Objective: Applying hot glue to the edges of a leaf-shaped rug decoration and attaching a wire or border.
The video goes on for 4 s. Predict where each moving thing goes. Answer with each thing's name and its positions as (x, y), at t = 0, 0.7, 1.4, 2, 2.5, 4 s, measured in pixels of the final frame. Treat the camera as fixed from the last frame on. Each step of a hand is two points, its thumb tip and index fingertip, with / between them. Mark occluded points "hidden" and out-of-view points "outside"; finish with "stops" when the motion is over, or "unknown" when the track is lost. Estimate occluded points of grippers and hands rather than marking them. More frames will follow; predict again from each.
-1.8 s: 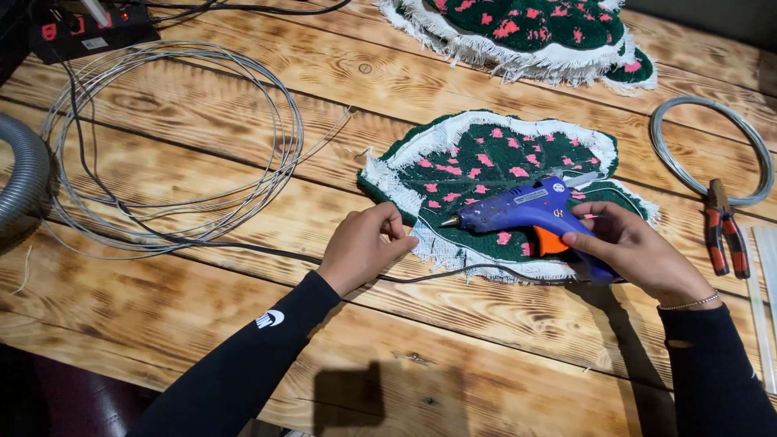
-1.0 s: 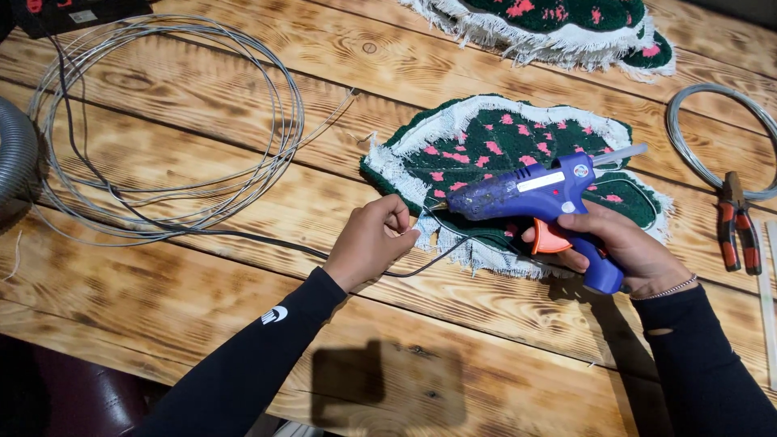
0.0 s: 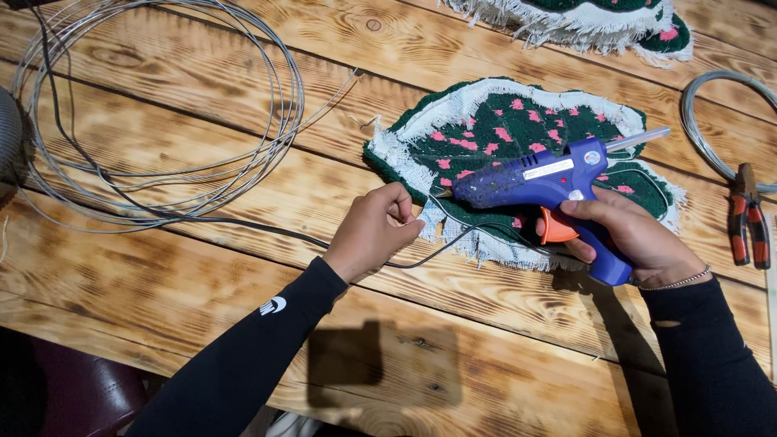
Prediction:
right hand: (567, 205)/(552, 210) (571, 209)/(558, 210) (573, 211)/(565, 209) (573, 217)/(562, 220) (575, 221)/(560, 224) (569, 207)/(559, 207)

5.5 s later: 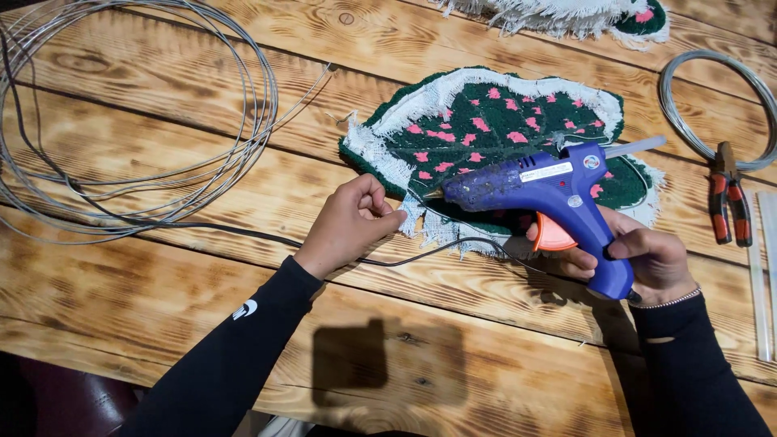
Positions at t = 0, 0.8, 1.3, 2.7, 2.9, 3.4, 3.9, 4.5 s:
blue hot glue gun: (546, 188) (548, 178) (539, 183) (535, 178) (536, 179) (537, 180) (556, 175) (548, 195)
green leaf-shaped rug with pink spots and white fringe: (500, 143) (502, 147) (502, 147) (500, 145) (498, 144) (497, 144) (498, 147) (501, 160)
left hand: (404, 215)/(379, 211) (398, 229)/(394, 214) (401, 228)/(396, 218) (401, 224)/(407, 217) stops
right hand: (622, 256)/(558, 223) (589, 192)/(567, 205) (578, 198)/(575, 212) (572, 194)/(550, 207) (574, 194)/(551, 205) (576, 196)/(551, 208) (597, 196)/(560, 196) (595, 195)/(586, 204)

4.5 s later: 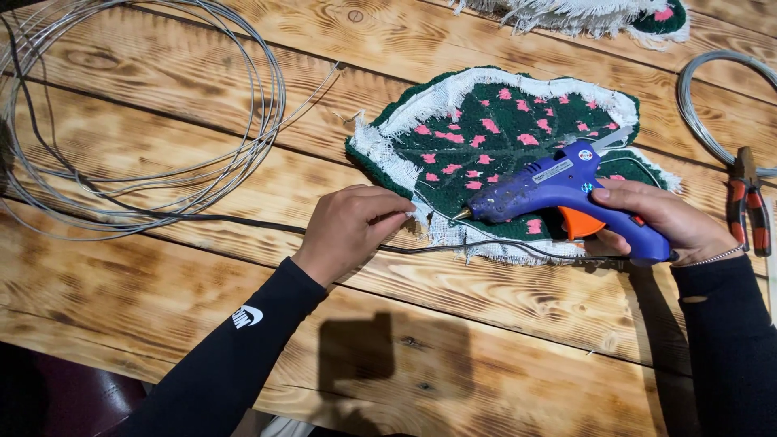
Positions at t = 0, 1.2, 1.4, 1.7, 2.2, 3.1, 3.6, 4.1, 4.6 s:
blue hot glue gun: (556, 192) (529, 204) stops
green leaf-shaped rug with pink spots and white fringe: (509, 155) (517, 148) (519, 144) (519, 136) (521, 141) (519, 134) stops
left hand: (406, 216)/(409, 209) (411, 212)/(402, 209) (418, 220)/(397, 215) (417, 205)/(386, 203) (417, 206)/(386, 204) (421, 213)/(391, 214) stops
right hand: (605, 193)/(595, 202) (433, 200)/(442, 192) (429, 199)/(440, 189) (433, 201)/(446, 193) (430, 203)/(442, 188) (434, 209)/(448, 188) (438, 210)/(449, 187) stops

